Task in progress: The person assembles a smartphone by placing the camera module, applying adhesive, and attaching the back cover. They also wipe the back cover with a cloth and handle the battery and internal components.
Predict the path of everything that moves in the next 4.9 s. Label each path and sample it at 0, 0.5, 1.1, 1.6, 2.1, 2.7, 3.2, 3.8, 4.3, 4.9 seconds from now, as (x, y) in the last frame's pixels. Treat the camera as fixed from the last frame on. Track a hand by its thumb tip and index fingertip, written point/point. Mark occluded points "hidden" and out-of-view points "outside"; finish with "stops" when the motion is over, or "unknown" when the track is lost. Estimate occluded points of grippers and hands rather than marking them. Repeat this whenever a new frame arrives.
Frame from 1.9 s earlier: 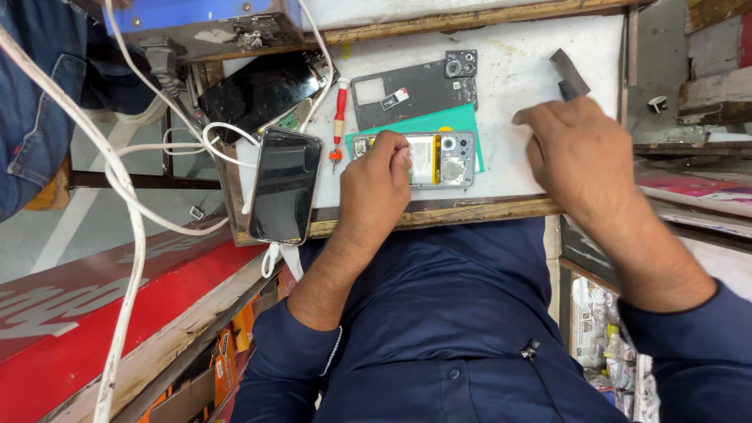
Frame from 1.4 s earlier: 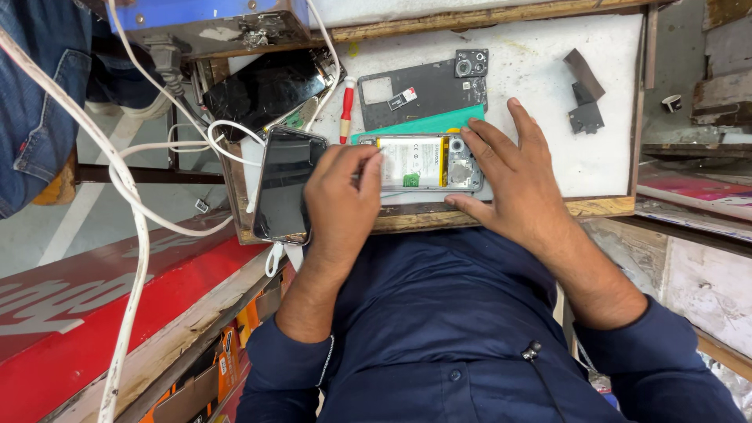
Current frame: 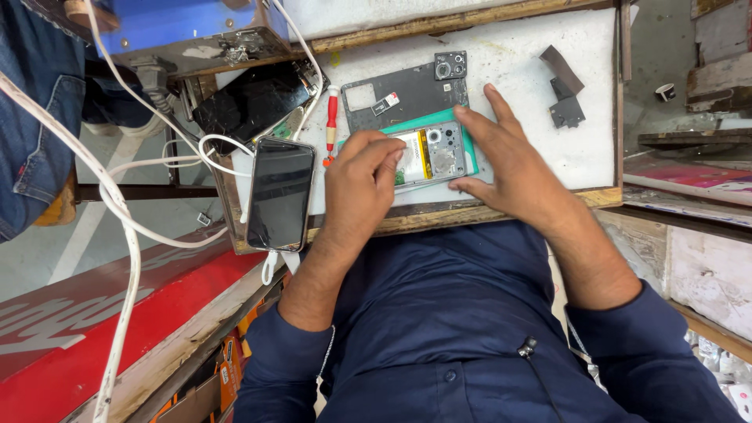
opened smartphone with exposed battery: (411, 159) (399, 168) (390, 161) (392, 163) (412, 162) (399, 164) (417, 161) (424, 170) (386, 166) (384, 167)
left hand: (401, 147)/(405, 139) (447, 184)/(454, 177) (440, 180)/(448, 174) (442, 190)/(450, 183) (405, 166)/(412, 157) (381, 197)/(376, 182) (398, 156)/(394, 149) (423, 160)/(427, 150) (428, 176)/(439, 164) (429, 191)/(437, 180)
right hand: (453, 190)/(458, 106) (452, 201)/(458, 131) (449, 190)/(456, 121) (453, 189)/(457, 120) (451, 192)/(454, 124) (444, 233)/(449, 193) (451, 197)/(454, 123) (439, 196)/(447, 119) (435, 203)/(447, 136) (438, 199)/(450, 146)

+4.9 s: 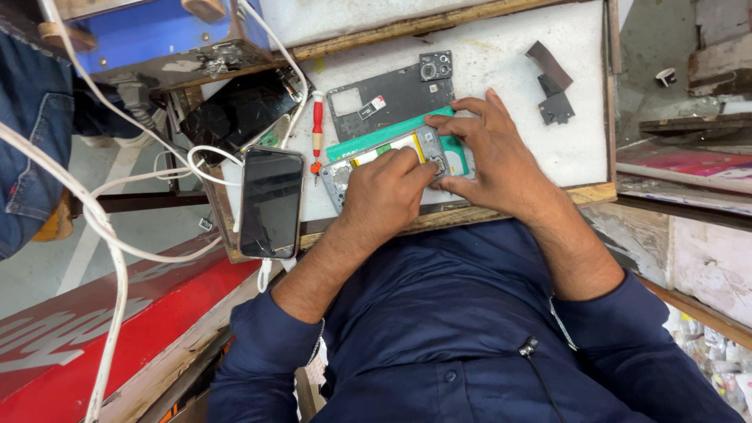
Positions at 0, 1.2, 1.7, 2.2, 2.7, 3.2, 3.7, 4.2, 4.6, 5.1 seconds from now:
opened smartphone with exposed battery: (378, 159) (376, 155) (375, 156) (417, 160) (421, 160) (397, 164) (401, 167) stops
left hand: (426, 179)/(433, 167) (426, 182)/(437, 174) (426, 179)/(434, 171) (416, 149)/(415, 145) (418, 149)/(417, 147) (365, 159)/(364, 144) (336, 199)/(334, 195) (378, 158)/(374, 149) stops
right hand: (437, 186)/(443, 130) (436, 187)/(444, 131) (436, 189)/(443, 132) (450, 179)/(449, 158) (470, 150)/(474, 147) (492, 140)/(496, 132) (440, 193)/(431, 130) (423, 206)/(413, 155) stops

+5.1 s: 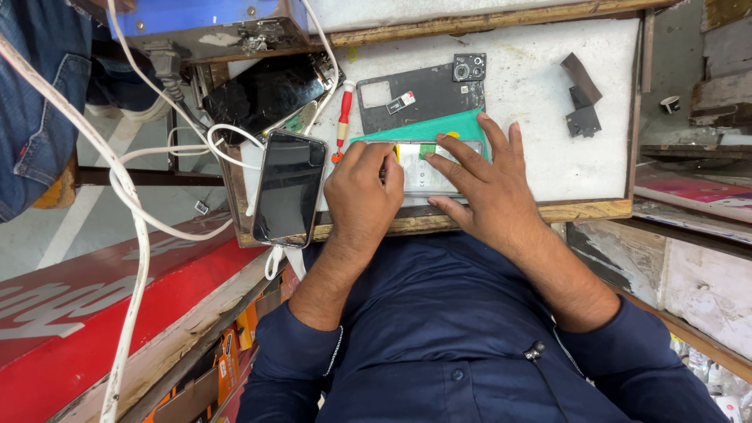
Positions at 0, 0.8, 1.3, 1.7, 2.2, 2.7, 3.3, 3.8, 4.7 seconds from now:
opened smartphone with exposed battery: (418, 169) (418, 168) (411, 168) (410, 164) (422, 166) (393, 162) (394, 162) (429, 170) (429, 170)
thin metal pry blade: hidden hidden hidden hidden hidden hidden hidden (440, 195) (554, 86)
left hand: (392, 158)/(391, 148) (393, 154)/(392, 146) (420, 204)/(420, 195) (419, 204)/(419, 194) (420, 192)/(417, 185) (458, 155)/(463, 145) (452, 177)/(462, 165) (428, 205)/(422, 201) (360, 213)/(351, 201)
right hand: (433, 208)/(429, 160) (435, 206)/(430, 157) (409, 148)/(409, 131) (398, 127)/(408, 118) (539, 110)/(534, 101) (467, 208)/(496, 119) (466, 207)/(496, 122) (469, 207)/(470, 167) (568, 87)/(577, 90)

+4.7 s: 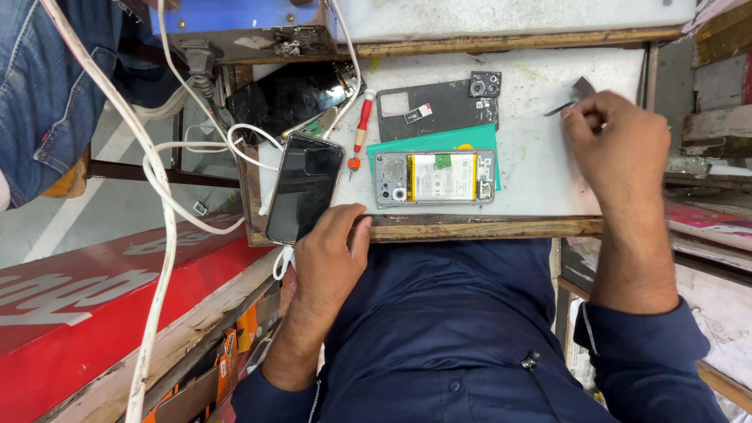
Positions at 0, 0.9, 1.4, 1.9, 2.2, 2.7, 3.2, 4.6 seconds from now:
black camera module cover: (485, 83) (498, 103) (512, 114) (514, 106) (504, 121) (518, 109) (521, 111) (533, 108)
small white cloth: hidden hidden outside (463, 32) (524, 95) (523, 74) (531, 88) (457, 129)
left hand: (367, 220)/(359, 207) (375, 207)/(368, 192) (414, 35)/outside (446, 33)/(456, 22) (511, 90)/(504, 83) (509, 92)/(506, 86) (507, 110)/(515, 96) (442, 134)/(463, 111)
right hand: (571, 110)/(579, 113) (504, 100)/(510, 107) (510, 118)/(513, 84) (544, 110)/(515, 80) (511, 122)/(498, 92) (525, 119)/(522, 84) (516, 122)/(515, 83) (535, 131)/(553, 85)

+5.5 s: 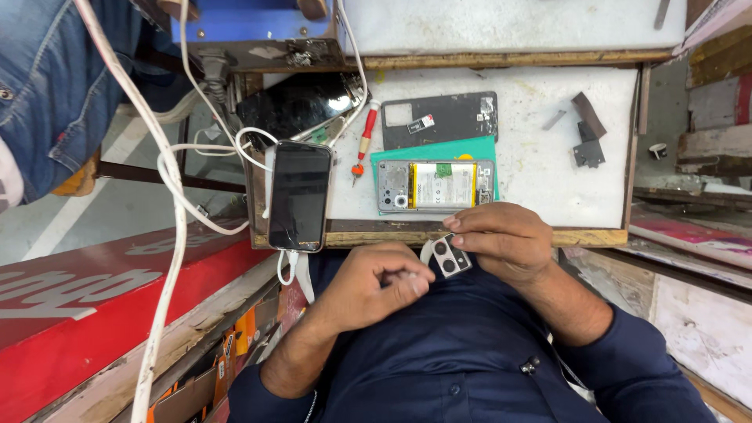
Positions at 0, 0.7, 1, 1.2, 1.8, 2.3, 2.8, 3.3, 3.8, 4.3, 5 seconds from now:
black camera module cover: (449, 255) (389, 200) (394, 198) (391, 196) stops
black smartphone with intact screen: (300, 196) (300, 196) (300, 196) (300, 196) (300, 196) (300, 196) (300, 196) (299, 191) (282, 141) (273, 136) (273, 136)
left hand: (422, 284)/(428, 281) (378, 208)/(377, 202) (384, 199)/(377, 202) (385, 203)/(369, 213) (381, 211)/(375, 187) (382, 209)/(382, 187) (382, 204)/(374, 177) (303, 195)/(285, 185) (302, 176)/(266, 132) (382, 185)/(368, 185) (387, 185)/(369, 194)
right hand: (454, 237)/(457, 239) (437, 219)/(432, 176) (431, 223)/(420, 189) (413, 232)/(404, 193) (411, 213)/(405, 179) (409, 215)/(403, 190) (409, 214)/(403, 186) (415, 215)/(392, 198) (412, 214)/(397, 198) (412, 215)/(407, 197) (417, 213)/(404, 195)

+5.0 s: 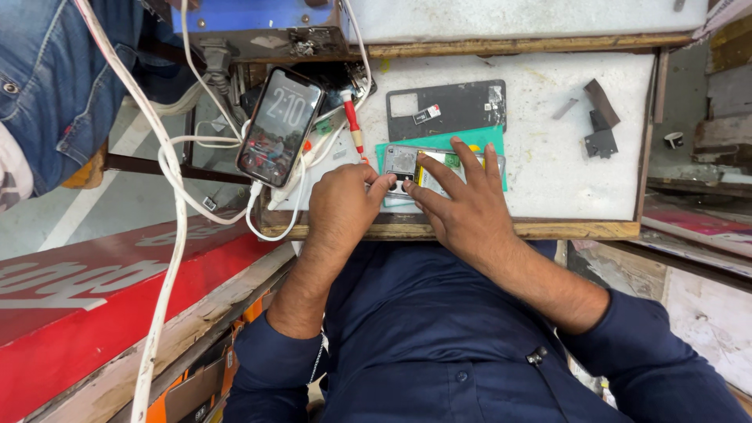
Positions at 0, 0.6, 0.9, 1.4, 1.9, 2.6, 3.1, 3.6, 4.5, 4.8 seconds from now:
opened smartphone with exposed battery: (439, 173) (439, 179) (446, 155) (446, 172) (441, 173) (450, 186) stops
black camera module cover: (399, 183) (481, 152) stops
left hand: (394, 176)/(376, 185) (423, 213)/(412, 205) (422, 177)/(410, 156) (416, 165)/(425, 146) (370, 154)/(380, 131) (385, 161)/(388, 147) (402, 124)/(400, 115) (420, 125)/(414, 108) (426, 124)/(423, 116) (426, 121)/(422, 110)
right hand: (424, 204)/(410, 187) (463, 205)/(463, 171) (445, 236)/(447, 204) (478, 207)/(486, 167) (463, 199)/(477, 166) (471, 217)/(497, 172) (501, 148)/(501, 129) (438, 116)/(437, 98) (435, 116)/(438, 104) (438, 108)/(447, 99)

